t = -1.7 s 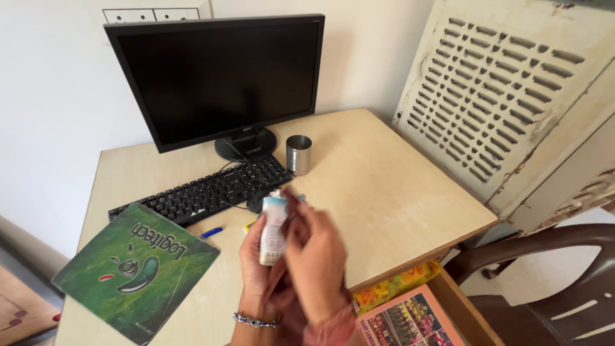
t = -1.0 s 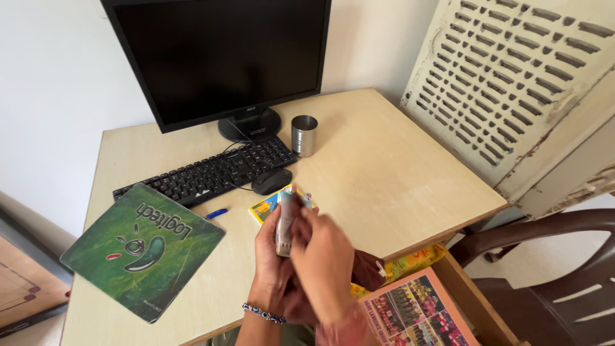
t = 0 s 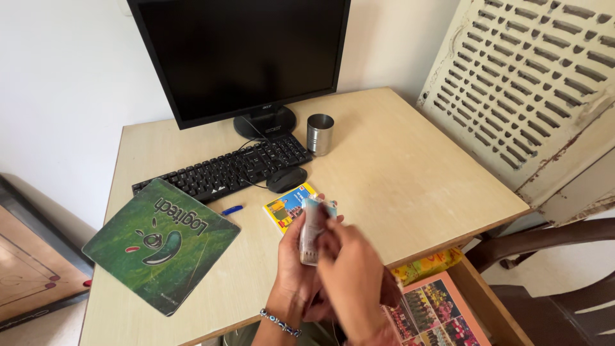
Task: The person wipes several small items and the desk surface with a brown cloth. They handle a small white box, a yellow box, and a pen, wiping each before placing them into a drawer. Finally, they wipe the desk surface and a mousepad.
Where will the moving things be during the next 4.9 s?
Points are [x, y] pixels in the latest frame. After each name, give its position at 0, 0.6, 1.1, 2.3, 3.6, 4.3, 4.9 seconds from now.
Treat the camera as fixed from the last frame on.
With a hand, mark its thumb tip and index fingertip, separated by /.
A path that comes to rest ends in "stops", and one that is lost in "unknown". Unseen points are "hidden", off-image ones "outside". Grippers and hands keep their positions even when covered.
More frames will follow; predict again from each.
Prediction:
white colored-pencil box: [312, 233] [316, 225] [318, 238] [311, 238] [329, 245] [328, 224] [340, 229]
brown cloth: [322, 293] [312, 284] [331, 309] [324, 300] [352, 300] [325, 282] [340, 282]
left hand: [301, 211]/[322, 197] [293, 212]/[317, 198] [296, 219]/[308, 209] [307, 224]/[309, 203] [320, 229]/[329, 224] [315, 222]/[324, 205] [327, 228]/[346, 210]
right hand: [323, 243]/[331, 222] [309, 273]/[312, 244] [349, 255]/[357, 240] [331, 264]/[334, 245] [366, 238]/[369, 213] [311, 273]/[332, 235] [324, 260]/[353, 234]

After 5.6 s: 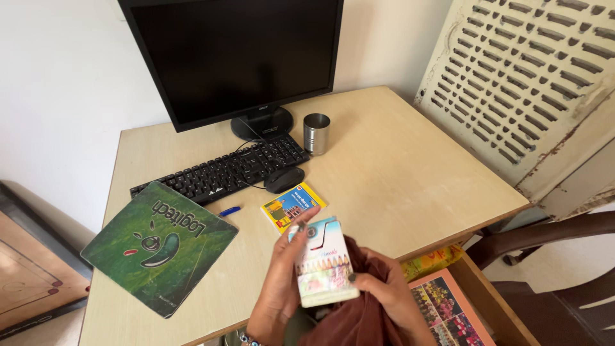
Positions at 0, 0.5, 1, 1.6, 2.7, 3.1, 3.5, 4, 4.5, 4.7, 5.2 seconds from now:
white colored-pencil box: [322, 262] [307, 258] [313, 265] [307, 258] [300, 261] [300, 255] [297, 247] [281, 240] [289, 235] [288, 242] [286, 243]
brown cloth: [354, 312] [349, 304] [326, 309] [315, 313] [314, 311] [319, 317] [317, 322] [300, 307] [293, 297] [313, 317] [310, 295]
left hand: [306, 228]/[317, 210] [281, 224]/[296, 213] [308, 233]/[324, 213] [298, 229]/[317, 218] [268, 224]/[310, 222] [262, 218]/[305, 215] [252, 214]/[292, 206] [239, 214]/[282, 205] [236, 211]/[277, 207] [237, 217]/[275, 210] [237, 234]/[269, 224]
right hand: [353, 277]/[343, 255] [357, 256]/[364, 238] [333, 261]/[338, 229] [317, 261]/[324, 240] [317, 259]/[321, 238] [319, 258]/[322, 237] [322, 249]/[325, 235] [307, 270]/[308, 248] [295, 293]/[295, 265] [325, 252]/[328, 235] [311, 269]/[307, 253]

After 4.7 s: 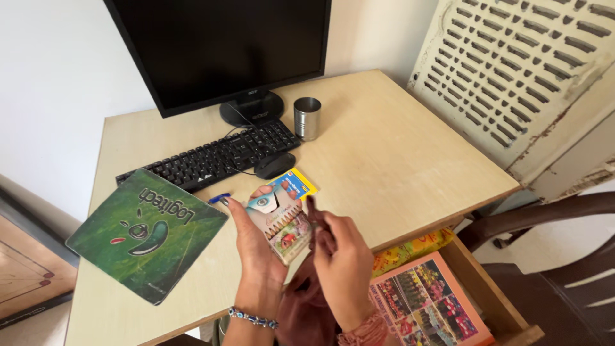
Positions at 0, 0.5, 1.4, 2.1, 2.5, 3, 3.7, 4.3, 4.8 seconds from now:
white colored-pencil box: [281, 226] [279, 227] [280, 226] [280, 222] [298, 223] [307, 213] [298, 218] [297, 237] [298, 236]
brown cloth: [306, 300] [303, 278] [304, 288] [304, 272] [311, 260] [307, 255] [302, 261] [314, 293] [322, 289]
left hand: [228, 201]/[267, 193] [229, 219]/[261, 208] [228, 214]/[262, 203] [230, 196]/[264, 196] [278, 199]/[302, 203] [281, 195]/[303, 192] [276, 197]/[302, 187] [266, 202]/[289, 190] [268, 200]/[294, 190]
right hand: [318, 235]/[321, 217] [304, 252]/[299, 236] [322, 242]/[322, 227] [307, 264]/[304, 234] [316, 249]/[318, 225] [304, 248]/[307, 220] [305, 253]/[309, 222] [326, 235]/[332, 217] [332, 223]/[333, 210]

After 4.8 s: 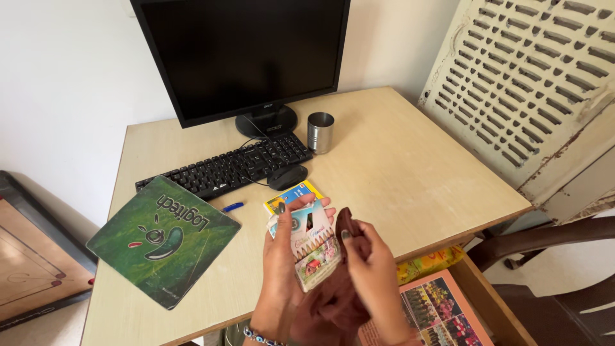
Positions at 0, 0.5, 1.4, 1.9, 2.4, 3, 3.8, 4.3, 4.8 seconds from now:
white colored-pencil box: [310, 246] [326, 232] [325, 232] [325, 235] [338, 238] [331, 236] [313, 230] [316, 234] [309, 228]
brown cloth: [332, 300] [336, 304] [322, 306] [324, 306] [331, 310] [339, 300] [336, 312] [329, 311] [331, 303]
left hand: [283, 210]/[308, 201] [314, 209]/[312, 206] [317, 210]/[322, 208] [317, 216]/[322, 214] [326, 216]/[322, 205] [329, 229]/[338, 219] [304, 223]/[306, 205] [307, 224]/[308, 202] [301, 220]/[303, 202]
right hand: [343, 236]/[344, 223] [341, 252]/[348, 232] [333, 256]/[331, 245] [340, 260]/[339, 249] [355, 243]/[352, 223] [341, 249]/[348, 225] [342, 261]/[344, 243] [340, 261]/[339, 246] [336, 257]/[334, 243]

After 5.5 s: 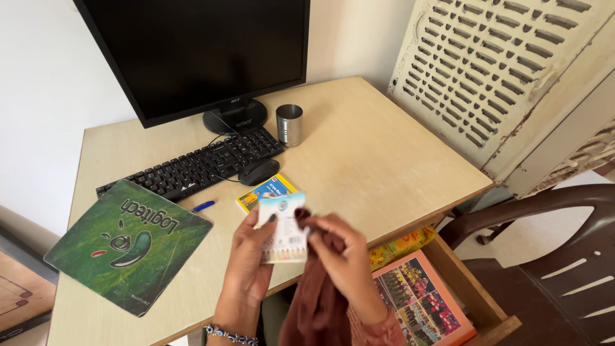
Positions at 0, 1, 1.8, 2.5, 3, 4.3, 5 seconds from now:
white colored-pencil box: [283, 229] [285, 229] [285, 228] [268, 229] [280, 231] [271, 235] [283, 247]
brown cloth: [317, 293] [292, 303] [291, 297] [292, 304] [295, 304] [334, 225] [350, 202]
left hand: [274, 223]/[274, 200] [255, 214]/[289, 205] [254, 210]/[291, 201] [234, 216]/[266, 200] [252, 216]/[285, 203] [239, 222]/[265, 205] [250, 233]/[280, 220]
right hand: [312, 235]/[308, 222] [289, 266]/[288, 237] [299, 279]/[293, 241] [303, 267]/[299, 235] [305, 249]/[298, 216] [319, 176]/[333, 148] [325, 186]/[332, 166]

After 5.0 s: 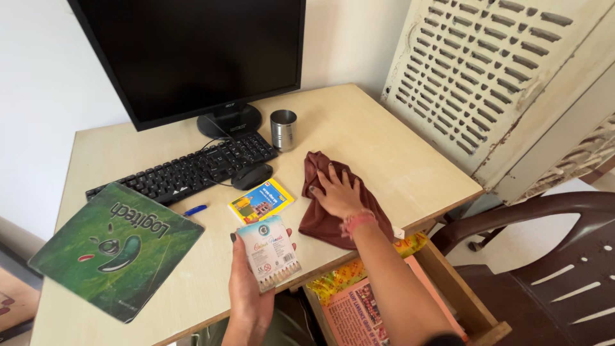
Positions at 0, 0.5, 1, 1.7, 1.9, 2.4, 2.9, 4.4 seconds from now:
white colored-pencil box: [269, 253] [362, 264] [453, 281] [437, 292] [435, 290] [436, 282] [445, 301] [445, 301]
yellow and blue box: [261, 202] [261, 202] [261, 202] [261, 202] [261, 202] [261, 202] [261, 202] [267, 225]
left hand: [236, 239]/[267, 225] [344, 249]/[355, 246] [385, 287]/[387, 279] [378, 290]/[381, 283] [377, 290]/[381, 285] [377, 273]/[382, 268] [314, 239]/[320, 233] [223, 225]/[233, 215]
right hand: [313, 191]/[320, 171] [387, 279]/[372, 262] [467, 297]/[468, 279] [440, 318]/[444, 302] [442, 316]/[445, 298] [440, 283]/[444, 264] [353, 244]/[350, 220] [285, 207]/[291, 186]

